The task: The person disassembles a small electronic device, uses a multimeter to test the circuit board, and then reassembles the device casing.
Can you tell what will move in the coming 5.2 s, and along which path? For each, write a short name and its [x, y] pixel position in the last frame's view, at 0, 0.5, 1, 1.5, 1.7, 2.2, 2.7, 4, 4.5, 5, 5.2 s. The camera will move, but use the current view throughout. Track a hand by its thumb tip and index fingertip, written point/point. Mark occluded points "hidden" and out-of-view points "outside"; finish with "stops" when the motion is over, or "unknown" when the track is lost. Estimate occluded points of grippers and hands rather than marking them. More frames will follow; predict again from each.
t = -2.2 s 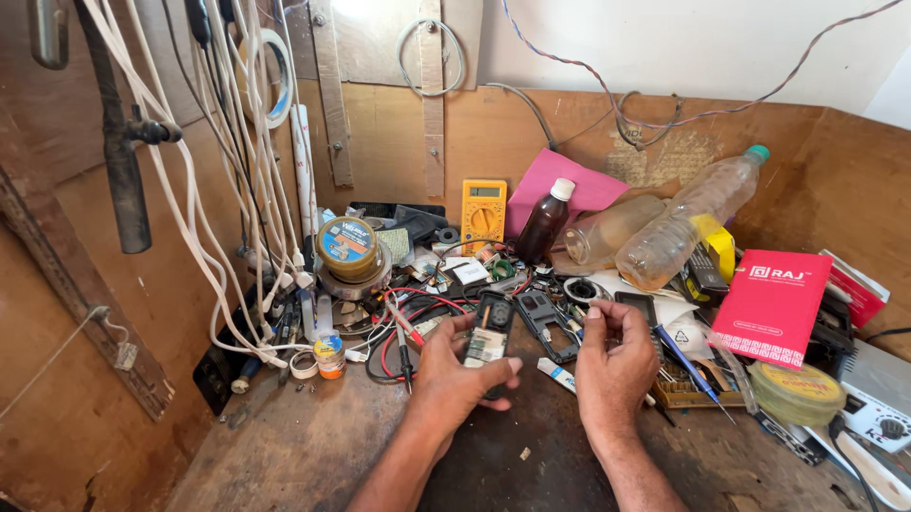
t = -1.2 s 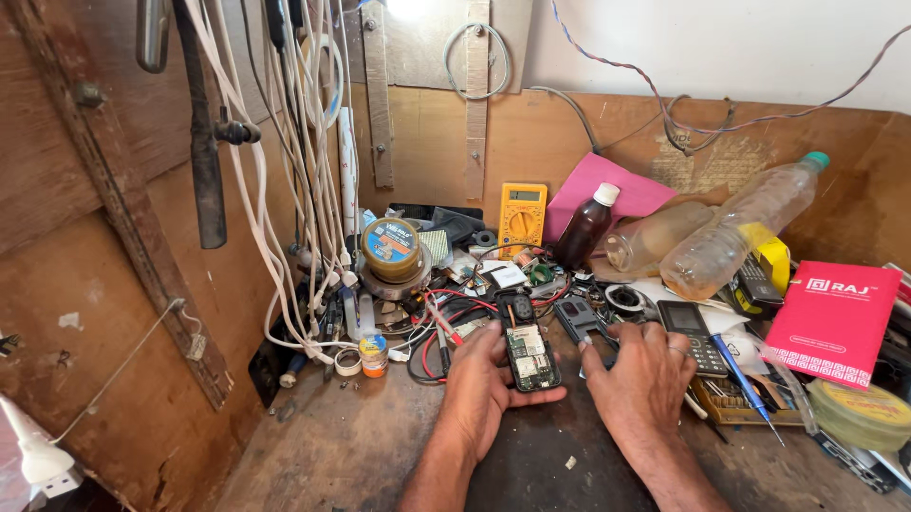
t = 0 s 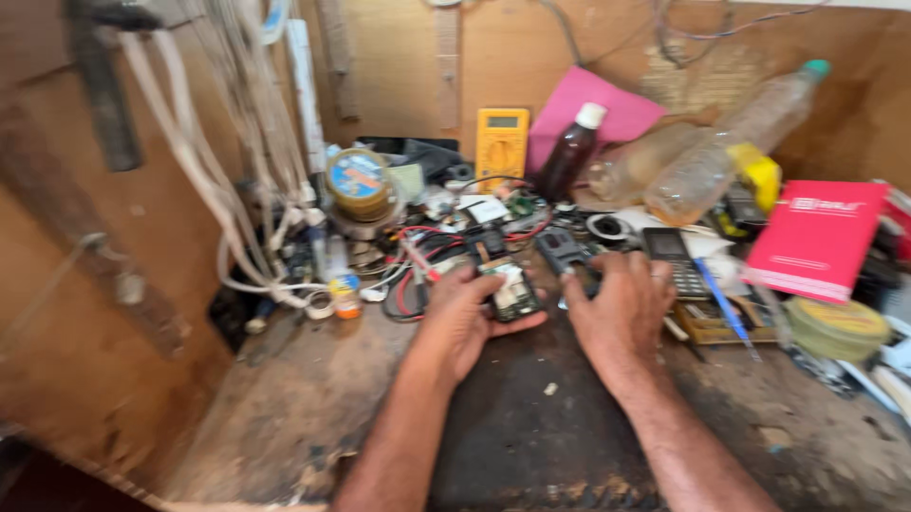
grey phone back housing: [567, 260] [567, 260] [567, 260] [567, 260] [559, 255] [561, 221] [601, 202] [495, 256] [482, 247] [494, 259] [499, 265]
left hand: [500, 277]/[508, 264] [504, 281]/[506, 254] [506, 284]/[506, 256] [503, 271]/[506, 259] [501, 271]/[507, 258] [501, 274]/[507, 255] [499, 270]/[507, 256] [452, 251]/[497, 251] [434, 248]/[483, 251] [440, 244]/[495, 249] [443, 246]/[496, 249]
right hand: [569, 278]/[595, 264] [567, 276]/[595, 260] [563, 286]/[601, 273] [560, 286]/[593, 272] [559, 283]/[594, 270] [556, 251]/[592, 232] [606, 214]/[617, 216] [490, 283]/[525, 251] [481, 277]/[514, 241] [489, 289]/[521, 252] [491, 293]/[525, 262]

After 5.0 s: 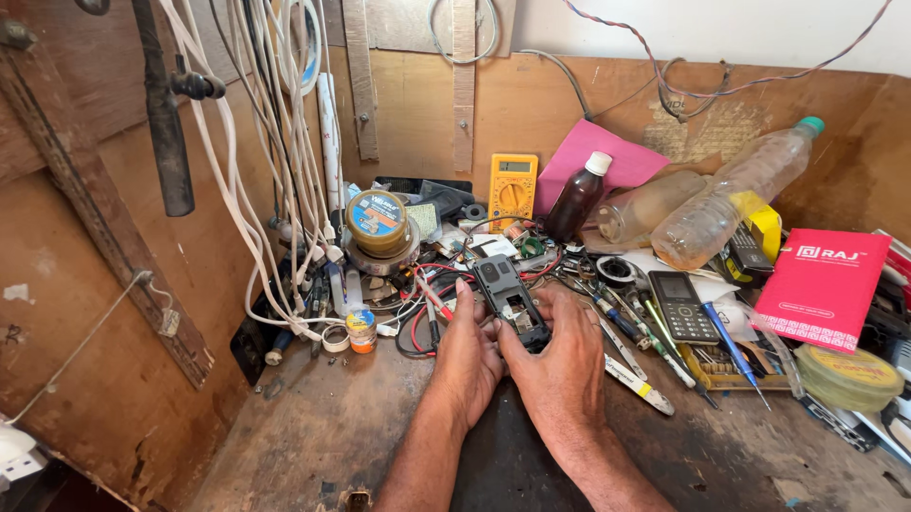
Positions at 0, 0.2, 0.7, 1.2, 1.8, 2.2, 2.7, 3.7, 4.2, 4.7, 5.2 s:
grey phone back housing: [511, 300] [515, 306] [516, 310] [518, 311] [513, 316] stops
left hand: [458, 283]/[512, 290] [461, 286]/[513, 290] [470, 293]/[509, 294] [471, 292]/[506, 292] [480, 293]/[506, 293] [491, 298]/[509, 301] [493, 310]/[513, 296] [484, 299]/[501, 282] stops
right hand: [506, 330]/[538, 295] [507, 335]/[542, 305] [509, 337]/[545, 310] [510, 338]/[540, 308] [530, 325]/[543, 308] [539, 342]/[532, 319] [535, 331]/[528, 318] [528, 329]/[526, 314] [510, 367]/[532, 317] [514, 368]/[535, 318] [536, 339]/[534, 319]

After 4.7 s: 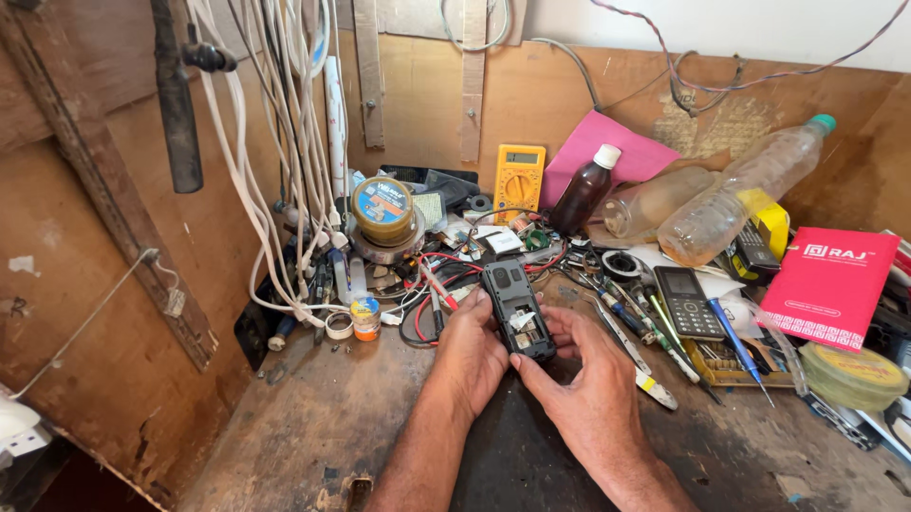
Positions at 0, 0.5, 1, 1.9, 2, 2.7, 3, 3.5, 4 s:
grey phone back housing: [518, 310] [517, 313] [518, 310] [551, 286] [560, 286] [591, 303] [581, 309] [531, 308] [521, 314]
left hand: [484, 294]/[509, 278] [490, 293]/[512, 277] [486, 292]/[510, 277] [487, 291]/[510, 282] [492, 288]/[512, 284] [530, 326]/[526, 295] [531, 333]/[524, 296] [488, 288]/[524, 291] [467, 275]/[520, 288]
right hand: [521, 359]/[543, 310] [543, 331]/[542, 311] [514, 355]/[544, 311] [543, 330]/[586, 300] [551, 326]/[595, 300] [582, 339]/[627, 317] [574, 347]/[618, 324] [527, 353]/[567, 320] [516, 354]/[549, 318]

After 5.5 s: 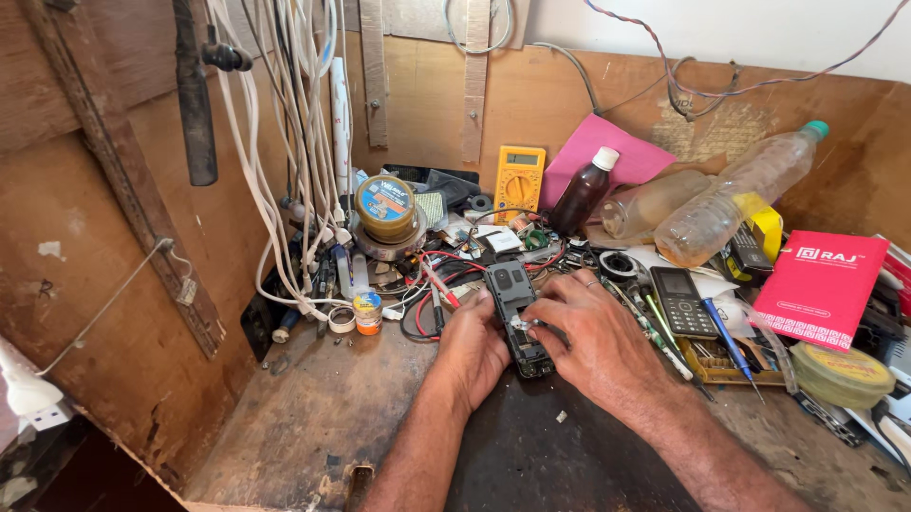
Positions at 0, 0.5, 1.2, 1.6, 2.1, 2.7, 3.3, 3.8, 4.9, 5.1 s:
left hand: [488, 291]/[511, 282] [488, 293]/[507, 283] [492, 290]/[509, 284] [488, 288]/[509, 283] [490, 291]/[509, 278] [485, 285]/[508, 278] [480, 285]/[507, 265] stops
right hand: [536, 335]/[533, 319] [542, 329]/[538, 321] [545, 332]/[538, 325] [545, 333]/[539, 323] [516, 355]/[545, 311] [522, 352]/[550, 316] [519, 363]/[544, 311] [518, 368]/[542, 310] [543, 355]/[539, 320] [546, 354]/[535, 319]

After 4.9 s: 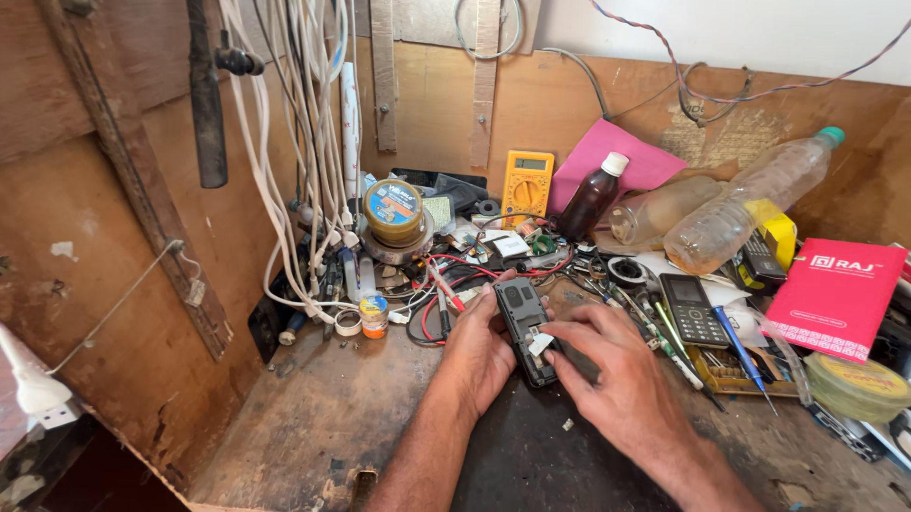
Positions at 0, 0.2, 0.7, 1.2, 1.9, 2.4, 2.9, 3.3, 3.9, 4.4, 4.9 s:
left hand: [483, 287]/[515, 272] [485, 286]/[516, 271] [487, 285]/[519, 275] [485, 289]/[518, 274] [483, 288]/[515, 271] [504, 295]/[515, 270] [504, 294]/[516, 270] [504, 295]/[520, 271] [517, 300]/[514, 283] [514, 297]/[515, 284] [532, 315]/[519, 281]
right hand: [552, 362]/[549, 327] [556, 361]/[544, 326] [554, 354]/[542, 335] [557, 351]/[543, 334] [525, 348]/[547, 304] [533, 340]/[549, 299] [536, 339]/[545, 301] [535, 342]/[545, 307] [537, 364]/[568, 316] [536, 372]/[566, 328] [543, 369]/[571, 328]

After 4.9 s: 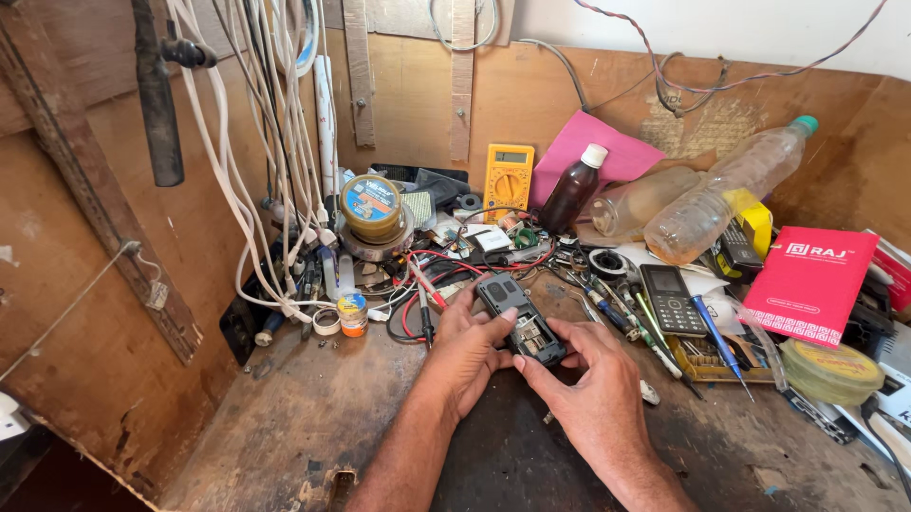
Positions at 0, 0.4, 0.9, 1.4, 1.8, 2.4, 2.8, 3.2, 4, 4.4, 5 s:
black phone body with exposed circuit board: [522, 323] [520, 324] [518, 312] [517, 305] [516, 308] [517, 307] [520, 310] [524, 305] [518, 319] [518, 324] [516, 316]
grey phone back housing: [520, 317] [518, 318] [519, 305] [520, 298] [520, 302] [522, 302] [524, 305] [524, 298] [518, 310] [516, 316] [513, 309]
left hand: [512, 310]/[499, 276] [510, 315]/[498, 281] [488, 291]/[505, 278] [505, 298]/[503, 269] [510, 300]/[503, 269] [520, 309]/[502, 267] [520, 313]/[502, 266] [517, 311]/[502, 266] [510, 296]/[511, 275] [518, 307]/[510, 283] [507, 305]/[503, 278]
right hand: [523, 365]/[551, 322] [519, 368]/[551, 325] [528, 350]/[554, 321] [529, 336]/[542, 317] [533, 337]/[542, 320] [539, 333]/[544, 322] [538, 338]/[547, 313] [527, 348]/[550, 312] [532, 333]/[531, 317] [534, 334]/[534, 320] [518, 352]/[549, 303]

